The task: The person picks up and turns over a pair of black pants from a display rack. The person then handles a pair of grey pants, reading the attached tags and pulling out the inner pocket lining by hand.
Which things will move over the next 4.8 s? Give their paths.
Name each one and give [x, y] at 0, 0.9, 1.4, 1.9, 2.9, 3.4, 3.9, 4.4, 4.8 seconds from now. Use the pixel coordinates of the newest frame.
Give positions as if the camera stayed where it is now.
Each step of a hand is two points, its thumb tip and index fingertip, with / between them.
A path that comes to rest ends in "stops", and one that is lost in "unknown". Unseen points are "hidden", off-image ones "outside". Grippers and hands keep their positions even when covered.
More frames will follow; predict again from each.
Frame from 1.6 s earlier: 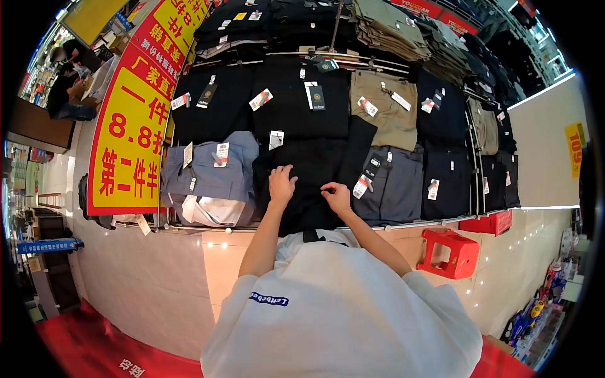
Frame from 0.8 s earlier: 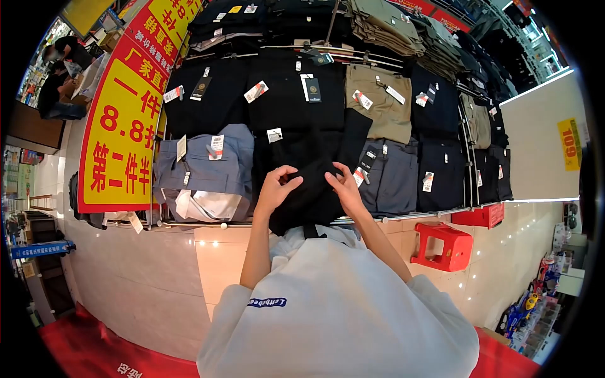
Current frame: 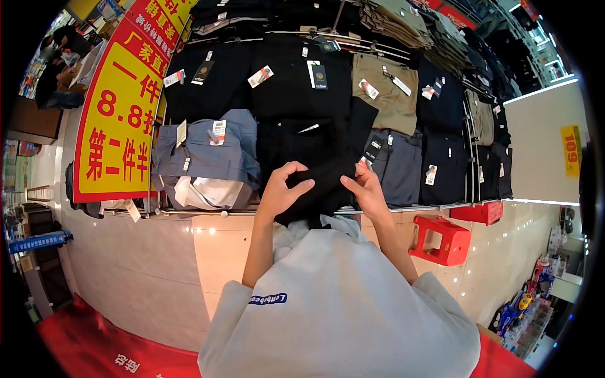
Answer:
black pants: [317, 168] [323, 171] [320, 167] [315, 177] [311, 180] [307, 178] [309, 188] [329, 168] [318, 175]
left hand: [311, 183]/[306, 177] [317, 190]/[316, 182] [330, 206]/[327, 195] [327, 219]/[339, 208] [315, 217]/[317, 212] [329, 201]/[334, 200] [323, 202]/[328, 192] [334, 182]/[336, 167] [351, 172]/[355, 152]
right hand: [343, 179]/[338, 171] [344, 185]/[342, 178] [347, 185]/[345, 176] [341, 190]/[359, 164] [351, 184]/[352, 166] [335, 191]/[327, 179] [263, 239]/[253, 233] [288, 217]/[282, 199] [363, 169]/[362, 170]

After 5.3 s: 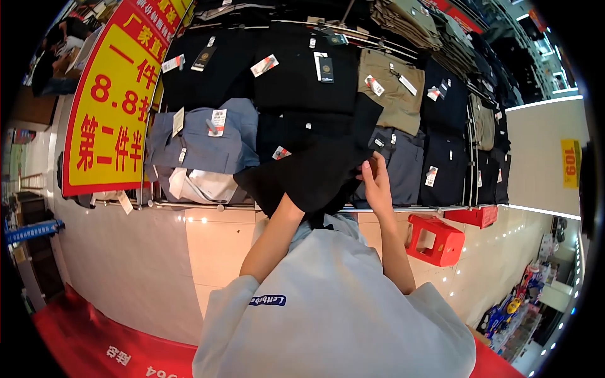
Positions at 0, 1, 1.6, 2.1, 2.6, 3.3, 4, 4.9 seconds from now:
black pants: [310, 176] [334, 172] [345, 177] [318, 165] [333, 165] [332, 162] [343, 167] [339, 170]
left hand: [348, 174]/[354, 158] [302, 145]/[328, 148] [348, 188]/[360, 173] [344, 183]/[351, 175] [339, 184]/[353, 176] [343, 197]/[354, 174] [345, 184]/[350, 166] [341, 180]/[345, 165]
right hand: [364, 162]/[366, 153] [399, 161]/[399, 167] [374, 183]/[378, 171] [353, 192]/[359, 178] [358, 197]/[365, 184] [352, 188]/[358, 186] [355, 192]/[356, 188] [344, 195]/[349, 191]

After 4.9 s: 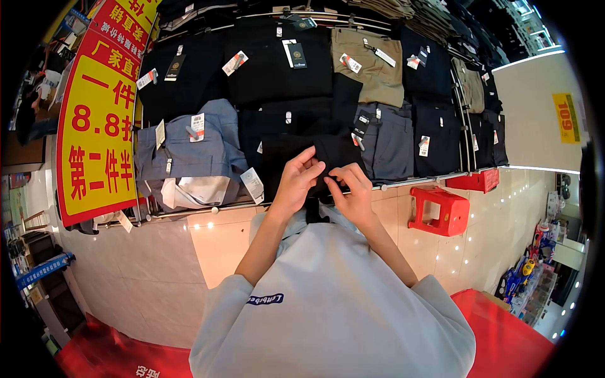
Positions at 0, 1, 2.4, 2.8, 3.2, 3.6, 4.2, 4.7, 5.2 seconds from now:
left hand: [323, 163]/[325, 148] [322, 162]/[314, 144] [323, 164]/[312, 141] [322, 164]/[311, 147] [323, 163]/[313, 150] [323, 163]/[313, 150] [322, 160]/[311, 146] stops
right hand: [329, 178]/[332, 173] [330, 180]/[332, 171] [330, 178]/[333, 169] [329, 178]/[332, 172] [330, 177]/[332, 172] [329, 179]/[332, 174] [328, 180]/[332, 175] [328, 179]/[332, 173] [339, 169]/[343, 162]

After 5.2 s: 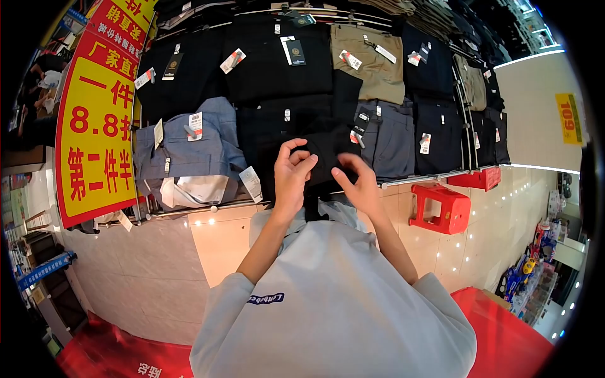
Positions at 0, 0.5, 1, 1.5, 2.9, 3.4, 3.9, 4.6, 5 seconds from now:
black pants: [321, 156] [321, 160] [319, 160] [310, 165] [313, 167] [328, 166] [323, 175] [320, 171] [324, 165]
left hand: [315, 158]/[306, 143] [311, 151]/[311, 145] [321, 175]/[310, 145] [296, 169]/[281, 134] [262, 146]/[254, 131] [317, 170]/[307, 140] [315, 163]/[313, 167] [319, 164]/[323, 168] [319, 159]/[320, 161]
right hand: [337, 168]/[342, 161] [339, 172]/[343, 177] [335, 174]/[339, 178] [331, 183]/[332, 167] [364, 177]/[363, 184] [372, 156]/[358, 164] [362, 157]/[359, 161] [332, 171]/[333, 181] [339, 174]/[340, 181]

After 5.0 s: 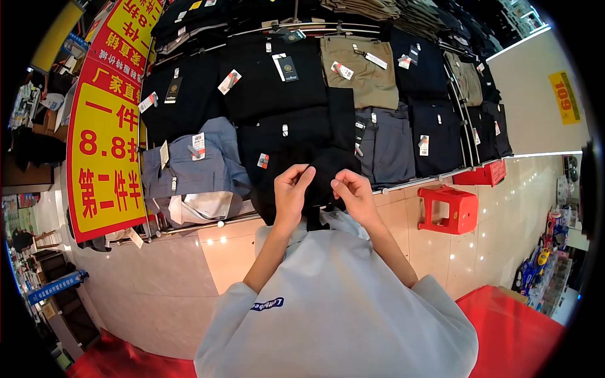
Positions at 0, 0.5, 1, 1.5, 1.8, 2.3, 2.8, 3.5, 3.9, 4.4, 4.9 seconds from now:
black pants: [320, 175] [319, 176] [314, 177] [313, 179] [304, 170] [285, 178] [313, 164] [337, 166] [337, 166] [337, 166] [321, 157]
left hand: [312, 169]/[314, 171] [310, 168]/[311, 175] [296, 162]/[302, 173] [307, 172]/[304, 171] [271, 150]/[267, 149] [232, 184]/[233, 177] [284, 145]/[284, 143] [333, 184]/[331, 180] [388, 191]/[385, 189] [397, 165]/[376, 149] [328, 167]/[313, 148]
right hand: [333, 181]/[335, 188] [333, 182]/[337, 174] [322, 195]/[330, 193] [307, 207]/[313, 186] [318, 210]/[321, 183] [307, 185]/[304, 165] [340, 172]/[330, 167] [410, 251]/[405, 232] [426, 250]/[421, 241] [443, 224]/[437, 220] [457, 187]/[450, 186]

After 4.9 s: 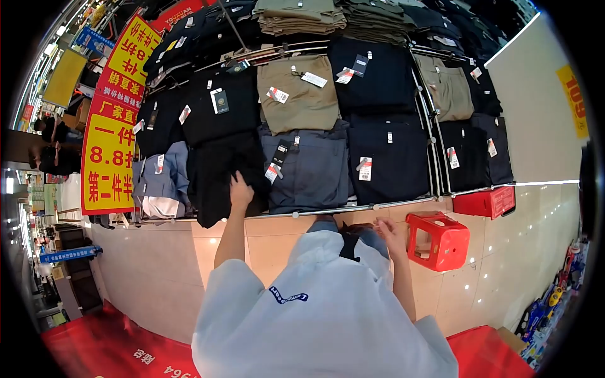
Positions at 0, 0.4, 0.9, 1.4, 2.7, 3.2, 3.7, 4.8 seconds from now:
left hand: [249, 187]/[236, 170] [252, 197]/[241, 184] [244, 201]/[210, 191] [200, 194]/[192, 189] [293, 160]/[277, 149] [278, 147]/[263, 135] [273, 147]/[264, 136] [287, 155]/[283, 145]
right hand: [380, 221]/[376, 218] [372, 199]/[368, 198] [388, 195]/[384, 196] [332, 175]/[330, 179] [331, 160]/[343, 156] [331, 150]/[337, 146] [330, 152]/[329, 149] [317, 159]/[324, 160]

